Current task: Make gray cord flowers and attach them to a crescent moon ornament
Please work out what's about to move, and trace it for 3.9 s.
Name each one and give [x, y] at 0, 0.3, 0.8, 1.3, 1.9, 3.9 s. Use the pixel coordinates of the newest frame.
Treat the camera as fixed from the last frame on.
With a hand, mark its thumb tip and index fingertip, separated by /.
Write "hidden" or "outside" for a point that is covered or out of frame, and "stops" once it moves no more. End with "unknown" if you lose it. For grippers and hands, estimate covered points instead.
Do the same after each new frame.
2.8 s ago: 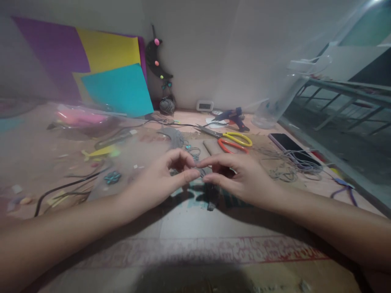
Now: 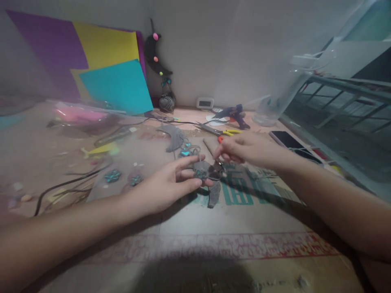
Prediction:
gray cord flower with teal beads and a cord tail: [202, 174] [199, 170] [198, 194] [209, 188] [226, 180] [202, 184]
left hand: [207, 180]/[204, 158] [205, 177]/[199, 149] [191, 129]/[195, 117] [196, 147]/[197, 135] [188, 156]/[188, 153] [168, 146]/[168, 149]
right hand: [216, 142]/[216, 160] [199, 175]/[203, 173] [198, 196]/[201, 195] [198, 161]/[192, 147] [224, 140]/[224, 148] [216, 144]/[213, 137]

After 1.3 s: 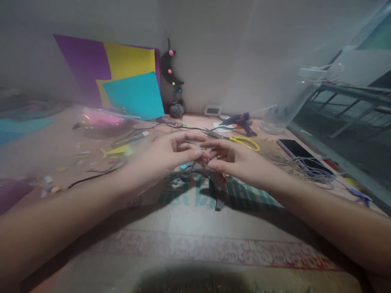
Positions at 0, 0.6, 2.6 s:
gray cord flower with teal beads and a cord tail: [216, 192] [232, 184] [209, 188]
left hand: [205, 152]/[206, 141] [196, 160]/[195, 157] [178, 150]/[178, 153]
right hand: [206, 165]/[200, 152] [231, 147]/[231, 154] [223, 151]/[220, 143]

